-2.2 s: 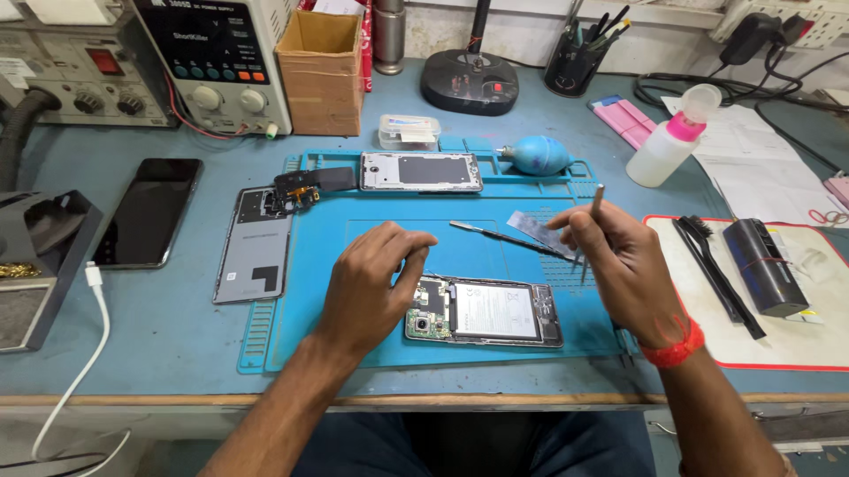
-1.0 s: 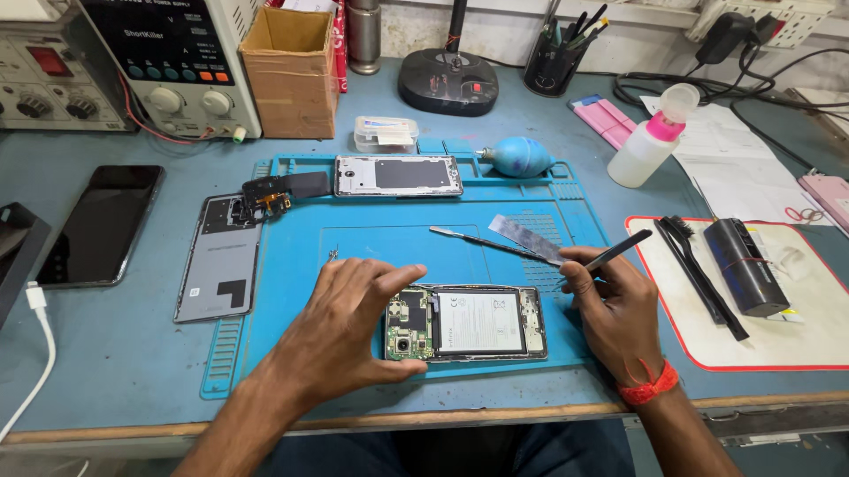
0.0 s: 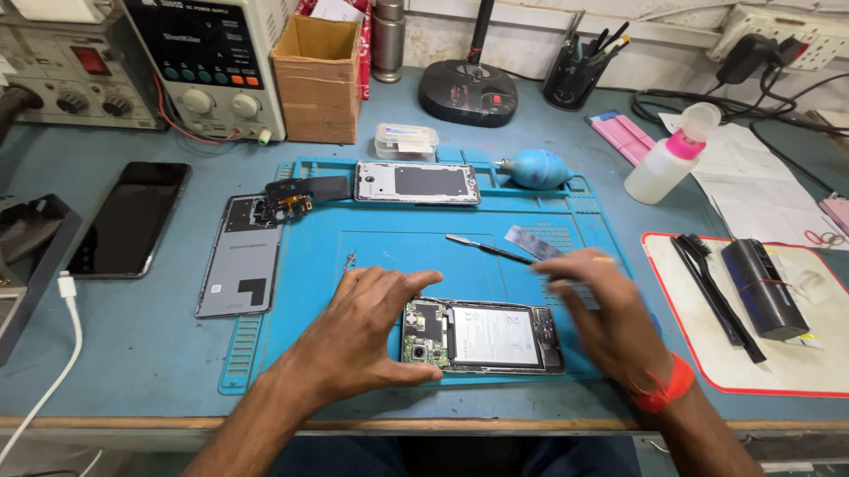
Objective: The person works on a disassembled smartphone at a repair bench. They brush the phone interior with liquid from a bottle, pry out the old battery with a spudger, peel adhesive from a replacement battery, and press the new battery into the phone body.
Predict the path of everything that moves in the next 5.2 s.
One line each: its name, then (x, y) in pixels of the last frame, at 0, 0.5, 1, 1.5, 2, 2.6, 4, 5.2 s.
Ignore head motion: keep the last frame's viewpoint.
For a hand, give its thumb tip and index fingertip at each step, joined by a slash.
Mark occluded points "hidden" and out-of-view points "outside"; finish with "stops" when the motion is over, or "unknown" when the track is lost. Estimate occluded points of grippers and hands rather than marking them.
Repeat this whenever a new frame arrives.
metal tweezers: (538, 298) (456, 315) (470, 309) (473, 321) (469, 323) (496, 345) (479, 341) (454, 343)
right hand: (553, 285)/(540, 267) (460, 329)/(447, 313) (458, 305)/(447, 291) (474, 319)/(452, 318) (477, 321)/(452, 321) (482, 327)/(448, 322) (488, 330)/(450, 332) (469, 341)/(447, 338)

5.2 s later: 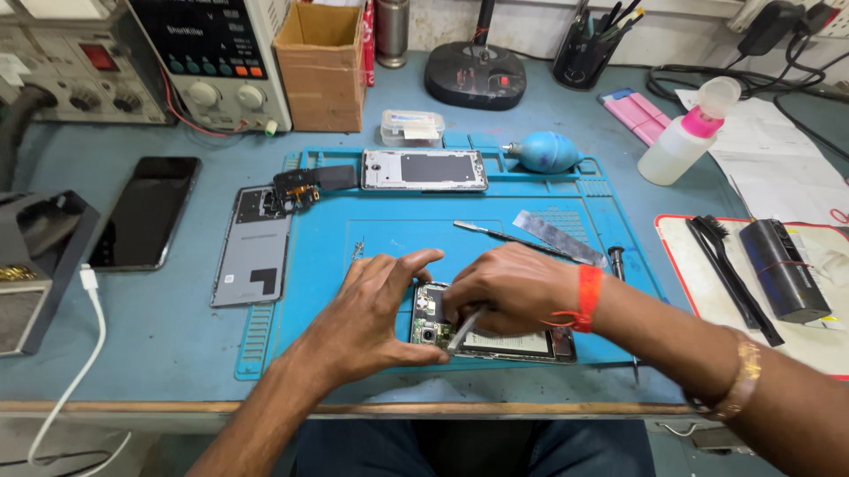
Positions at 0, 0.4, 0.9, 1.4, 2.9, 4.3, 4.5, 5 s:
metal tweezers: (464, 329) (497, 275) (580, 248) (552, 265) (563, 279) stops
white dispenser bottle with pink top: (679, 146) (679, 146) (679, 146) (679, 146) (666, 149) (655, 184) stops
black flat spudger: (722, 274) (722, 274) (722, 274) (722, 274) (722, 274) (722, 274) (707, 245) (755, 241)
opened smartphone with exposed battery: (490, 327) (491, 323) (485, 315) (481, 317) (459, 321) (478, 316) stops
left hand: (442, 365)/(439, 254) (444, 363)/(441, 254) (436, 364)/(439, 259) (434, 359)/(436, 262) (420, 355)/(412, 267) (434, 360)/(435, 261) stops
right hand: (479, 327)/(457, 324) (511, 283)/(482, 278) (580, 266)/(576, 242) (559, 288)/(560, 263) (647, 169)/(717, 132) (689, 221)/(694, 201) (695, 264)/(708, 246) (715, 259)/(720, 264)

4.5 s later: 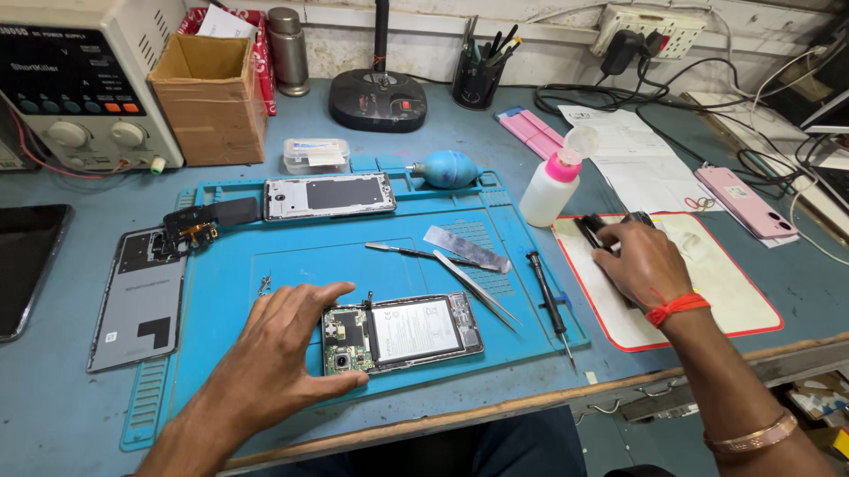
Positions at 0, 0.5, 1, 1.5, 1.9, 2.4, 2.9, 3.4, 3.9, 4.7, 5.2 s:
black flat spudger: (592, 240) (627, 232) (661, 153) (633, 136) (633, 129) (629, 126) (627, 129) (624, 143) (556, 198) (417, 290) (396, 309)
right hand: (594, 257)/(602, 240) (608, 251)/(613, 254) (635, 152)/(648, 152) (611, 137)/(618, 139) (607, 134)/(615, 134) (602, 130)/(612, 129) (602, 132)/(611, 133) (608, 139)/(606, 144) (555, 193)/(551, 207) (420, 300)/(423, 294) (403, 340)/(409, 318)

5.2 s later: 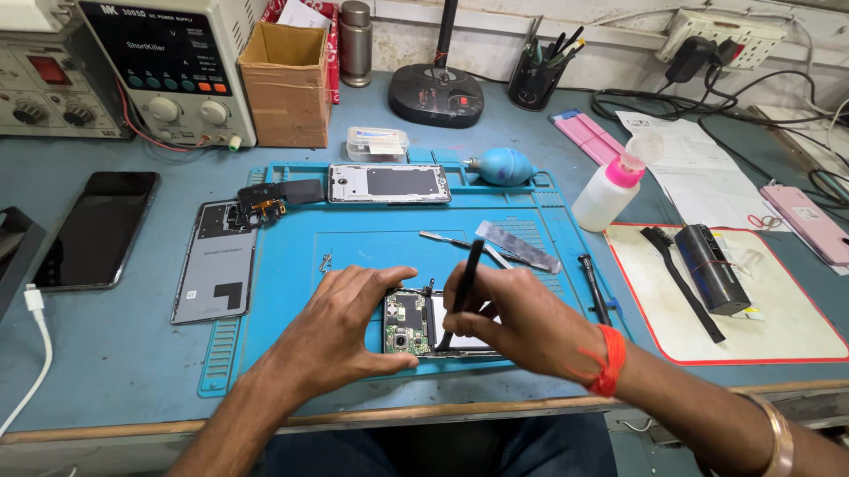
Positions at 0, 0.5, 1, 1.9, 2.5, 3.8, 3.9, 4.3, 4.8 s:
black flat spudger: (460, 293) (514, 321) (544, 317) (707, 145) (677, 166) (522, 288) (530, 293) (499, 299) (459, 308)
right hand: (448, 328)/(455, 308) (493, 346)/(498, 330) (522, 342)/(522, 326) (683, 142)/(703, 140) (670, 159)/(672, 164) (509, 319)/(517, 302) (511, 321)/(517, 303) (482, 326)/(487, 307) (444, 336)/(450, 313)

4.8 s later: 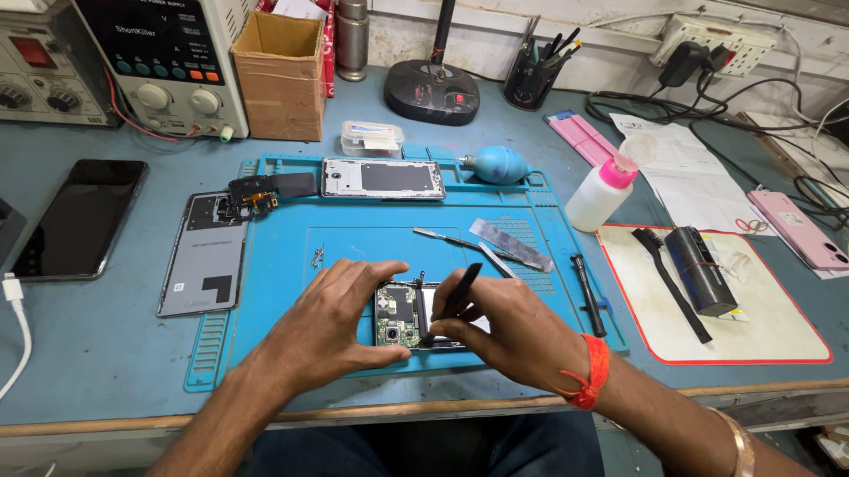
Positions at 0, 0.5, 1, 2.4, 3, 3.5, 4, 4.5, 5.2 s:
black flat spudger: (451, 305) (530, 302) (721, 181) (579, 230) (519, 277) (538, 294) (479, 303) (478, 311) (723, 152)
right hand: (436, 333)/(442, 310) (509, 327)/(515, 312) (677, 187)/(695, 181) (578, 228)/(575, 231) (503, 299)/(508, 287) (518, 323)/(522, 308) (463, 330)/(468, 312) (459, 338)/(465, 319) (694, 152)/(708, 150)

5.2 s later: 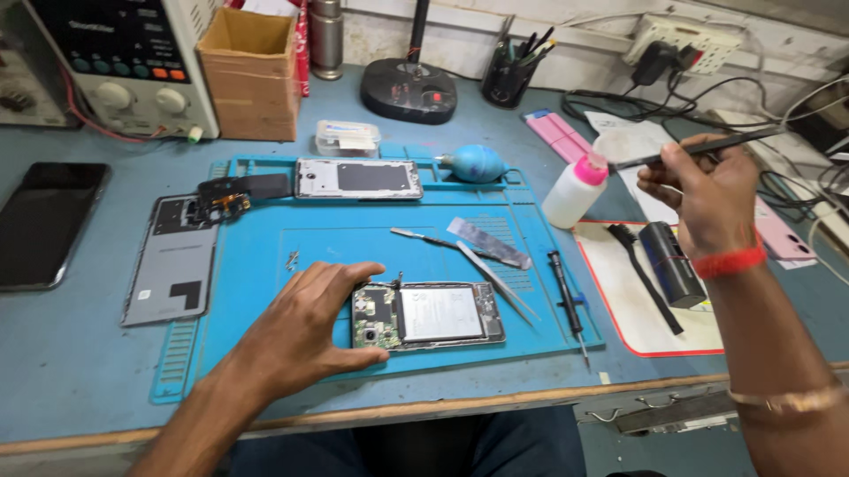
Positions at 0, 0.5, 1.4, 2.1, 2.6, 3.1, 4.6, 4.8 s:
black flat spudger: (692, 148) (660, 155) (654, 156) (625, 168) (506, 268) (489, 273) (448, 305) (428, 307)
right hand: (665, 149)/(678, 147) (647, 148)/(651, 153) (636, 153)/(643, 158) (623, 163)/(623, 168) (495, 270)/(499, 272) (475, 291)/(477, 285) (433, 333)/(440, 315) (422, 338)/(424, 316)

